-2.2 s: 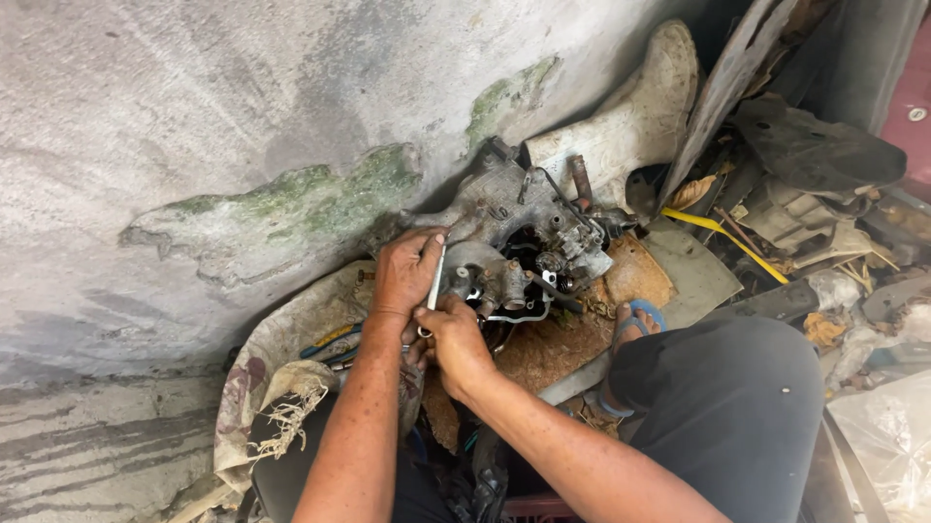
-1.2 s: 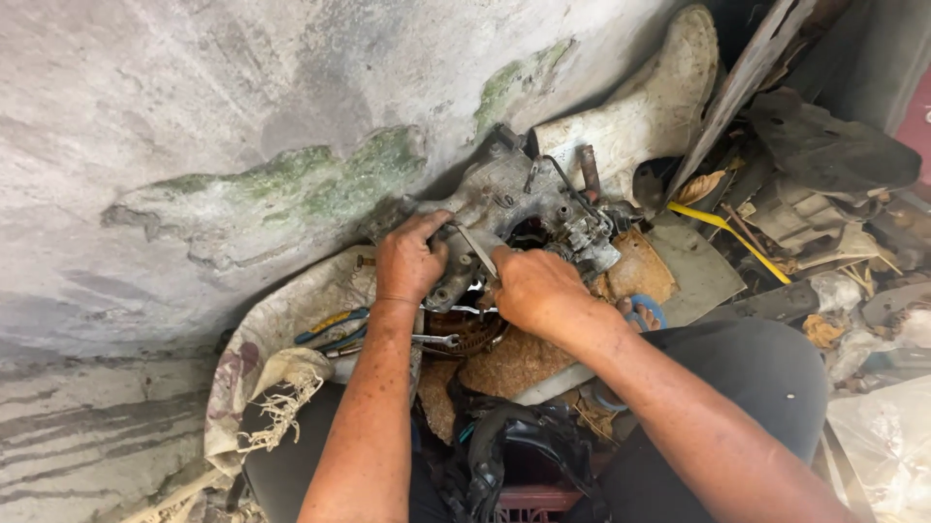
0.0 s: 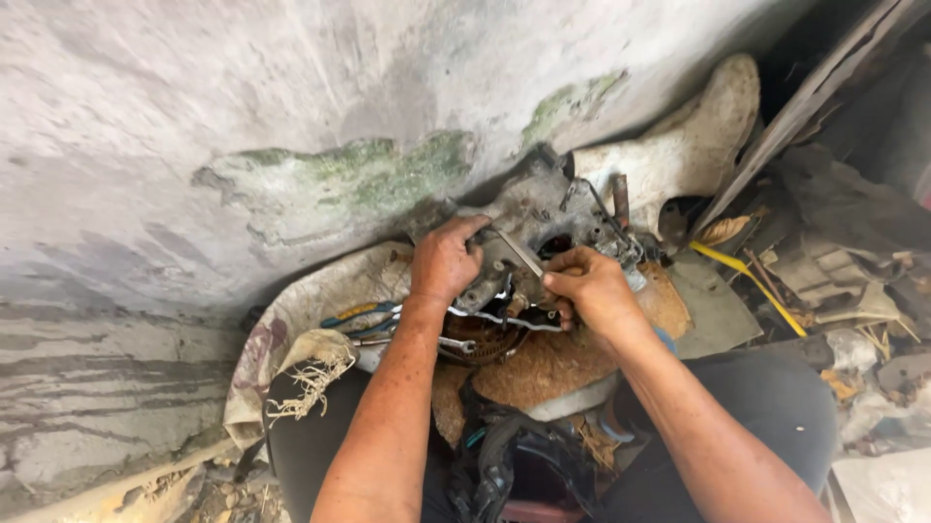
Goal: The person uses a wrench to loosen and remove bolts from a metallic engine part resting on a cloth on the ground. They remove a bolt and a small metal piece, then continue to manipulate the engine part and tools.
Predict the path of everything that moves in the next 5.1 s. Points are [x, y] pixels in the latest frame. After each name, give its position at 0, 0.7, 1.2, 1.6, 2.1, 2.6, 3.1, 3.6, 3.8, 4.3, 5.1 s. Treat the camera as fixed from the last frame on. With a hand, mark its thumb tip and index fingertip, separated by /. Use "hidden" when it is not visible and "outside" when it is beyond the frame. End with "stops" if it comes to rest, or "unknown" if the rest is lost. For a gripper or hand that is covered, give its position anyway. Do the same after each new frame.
silver ring wrench: [529, 263] [470, 287] [467, 234] [462, 231] [449, 214] [464, 206] [449, 215] [463, 235] [460, 247] [495, 261] [448, 226]
left hand: [471, 247]/[492, 222] [478, 286]/[456, 263] [482, 248]/[493, 234] [465, 249]/[469, 227] [438, 210]/[437, 220] [459, 200]/[456, 204] [442, 221]/[442, 227] [453, 251]/[450, 255] [456, 249]/[467, 248] [505, 257]/[493, 240] [438, 241]/[451, 227]
right hand: [545, 278]/[549, 267] [483, 354]/[484, 318] [516, 265]/[502, 221] [516, 261]/[498, 219] [516, 261]/[495, 221] [515, 261]/[496, 223] [522, 263]/[490, 233] [513, 261]/[491, 235] [514, 263]/[490, 232] [505, 259]/[485, 227] [521, 249]/[491, 229]

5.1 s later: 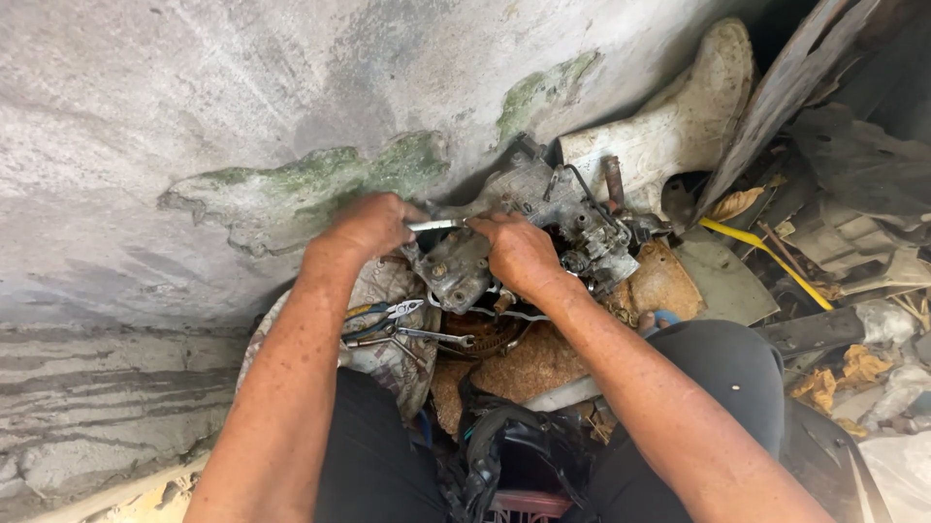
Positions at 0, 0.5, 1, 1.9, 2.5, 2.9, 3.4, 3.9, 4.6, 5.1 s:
silver ring wrench: [420, 227] [430, 223] [478, 266] [427, 227] [480, 265] [443, 248] [424, 217] [426, 215] [468, 264] [501, 268]
left hand: [411, 242]/[424, 228] [418, 245]/[430, 239] [489, 269]/[494, 280] [412, 246]/[412, 243] [486, 274]/[496, 270] [431, 249]/[443, 261] [411, 219]/[402, 215] [414, 222]/[416, 225] [475, 266]/[479, 270] [456, 253]/[453, 241]
right hand: [496, 244]/[467, 226] [492, 248]/[465, 225] [492, 252]/[465, 223] [484, 254]/[471, 227] [491, 243]/[462, 218] [488, 244]/[468, 215] [487, 246]/[474, 213] [482, 253]/[470, 219] [483, 245]/[470, 234] [470, 252]/[476, 234]

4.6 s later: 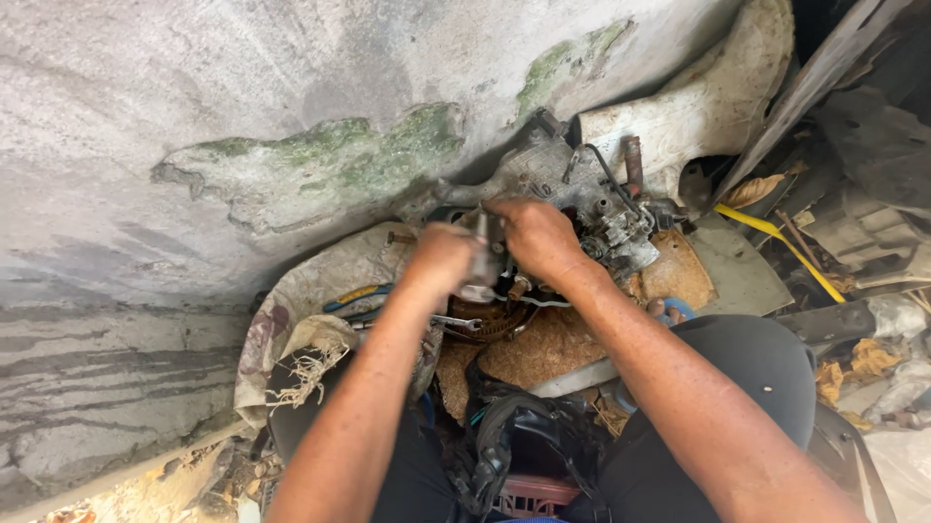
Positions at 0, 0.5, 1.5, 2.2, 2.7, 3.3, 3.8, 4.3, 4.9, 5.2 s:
silver ring wrench: [482, 247] [515, 252] [531, 225] [514, 171] [587, 187] [551, 193] [545, 209] [516, 238] [542, 201] [525, 167]
left hand: [489, 250]/[493, 254] [469, 235]/[466, 222] [480, 214]/[477, 199] [477, 215]/[472, 204] [479, 210]/[481, 206] [466, 213]/[468, 187] [485, 212]/[486, 197] [481, 206]/[487, 187] [485, 208]/[487, 197] [476, 215]/[481, 201]
right hand: [497, 227]/[483, 215] [484, 235]/[490, 216] [553, 244]/[563, 235] [541, 136]/[552, 126] [596, 144]/[602, 145] [582, 181]/[588, 184] [552, 209]/[559, 205] [509, 254]/[518, 240] [567, 205]/[574, 194] [550, 138]/[566, 134]

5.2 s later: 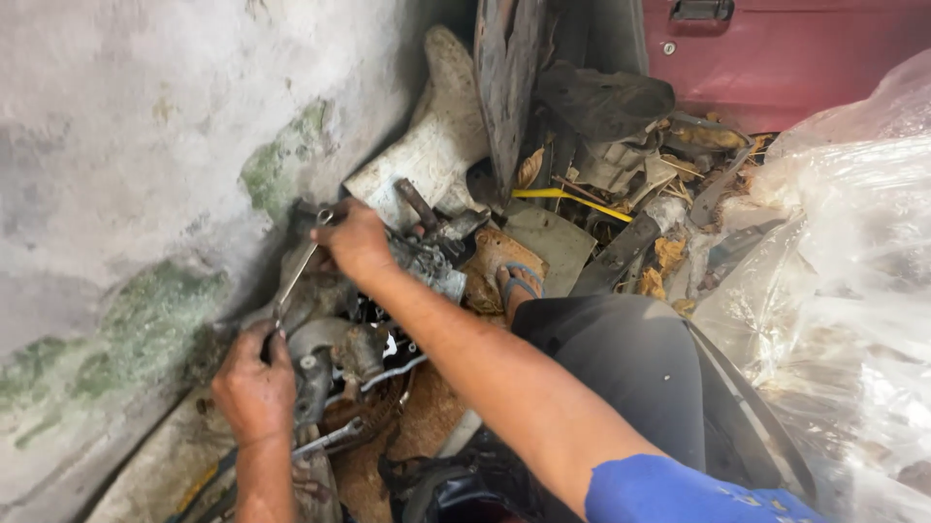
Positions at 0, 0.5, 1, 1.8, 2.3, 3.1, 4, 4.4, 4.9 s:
silver ring wrench: [301, 267] [289, 268] [319, 327] [283, 358] [271, 360] [312, 362] [281, 273] [289, 267] [427, 372]
left hand: [277, 337]/[273, 323] [270, 335]/[262, 323] [270, 333]/[267, 319] [284, 327]/[273, 316] [291, 333]/[286, 317] [270, 336]/[273, 322] [275, 344]/[269, 327] [269, 343]/[246, 321] [278, 329]/[280, 322]
right hand: [310, 231]/[324, 219] [296, 235]/[294, 225] [333, 341]/[340, 337] [289, 409]/[275, 366] [234, 393]/[253, 347] [328, 396]/[322, 380] [268, 248]/[276, 240] [275, 232]/[284, 234] [393, 349]/[385, 340]

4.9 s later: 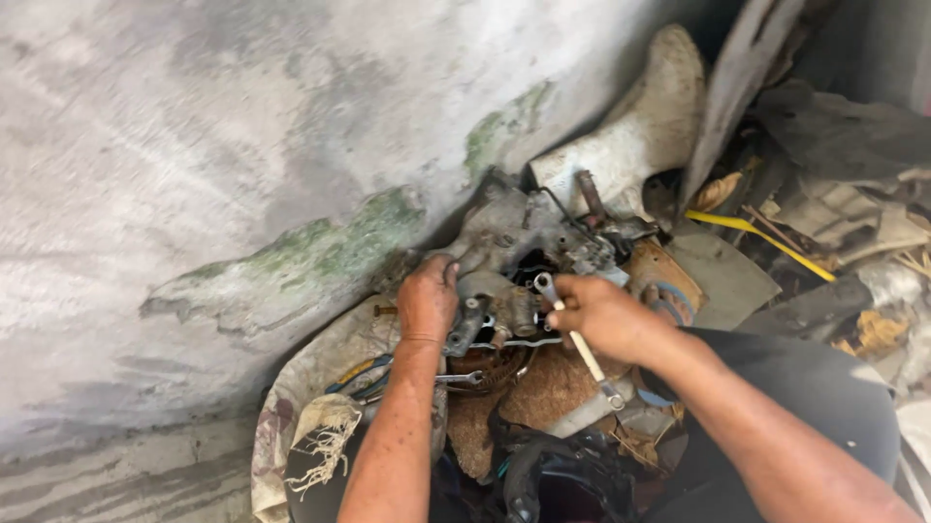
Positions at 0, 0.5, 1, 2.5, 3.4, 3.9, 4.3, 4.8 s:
silver ring wrench: [579, 343] [614, 284] [637, 271] [632, 243] [684, 216] [677, 213] [665, 222] [636, 242]
left hand: [453, 268]/[454, 263] [454, 272]/[446, 268] [462, 265]/[443, 267] [460, 273]/[441, 275] [462, 270]/[446, 260] [457, 275]/[443, 267] [458, 267]/[444, 269] [419, 265]/[421, 255]
right hand: [554, 312]/[547, 302] [601, 262]/[595, 253] [626, 246]/[623, 241] [626, 222]/[614, 212] [675, 197]/[672, 200] [673, 199]/[666, 189] [660, 203]/[655, 191] [620, 215]/[613, 205]

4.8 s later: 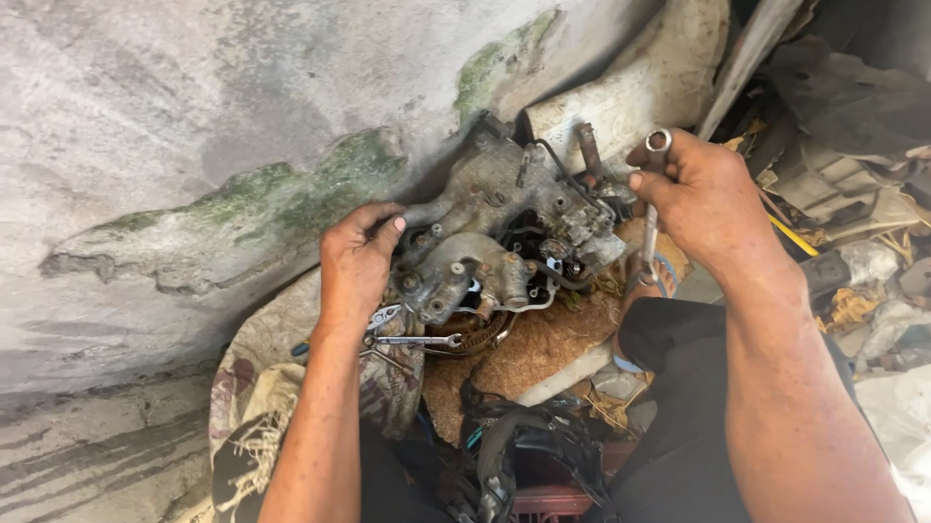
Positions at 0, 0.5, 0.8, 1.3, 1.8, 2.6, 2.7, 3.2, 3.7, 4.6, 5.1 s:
silver ring wrench: [652, 211] [513, 267] [531, 274] [489, 285] [484, 304] [465, 305] [464, 295] [449, 299] [351, 238] [364, 227] [371, 228]
small metal bolt: hidden [460, 234] [468, 233] [455, 242] [424, 249] [416, 248] [423, 236] [471, 187] hidden hidden hidden
left hand: [400, 221]/[403, 209] [450, 232]/[454, 231] [456, 226]/[464, 234] [453, 232]/[449, 236] [420, 246]/[415, 246] [400, 260]/[383, 209] [421, 259]/[386, 230] [433, 327]/[439, 338] [362, 243]/[367, 241] [367, 228]/[365, 232] [374, 230]/[373, 231]
right hand: [638, 178]/[630, 165] [469, 235]/[455, 219] [475, 238]/[463, 210] [454, 253]/[451, 234] [429, 253]/[423, 258] [410, 243]/[415, 246] [425, 233]/[423, 232] [475, 188]/[480, 181] [447, 266]/[430, 230] [431, 225]/[428, 220] [437, 228]/[431, 222]

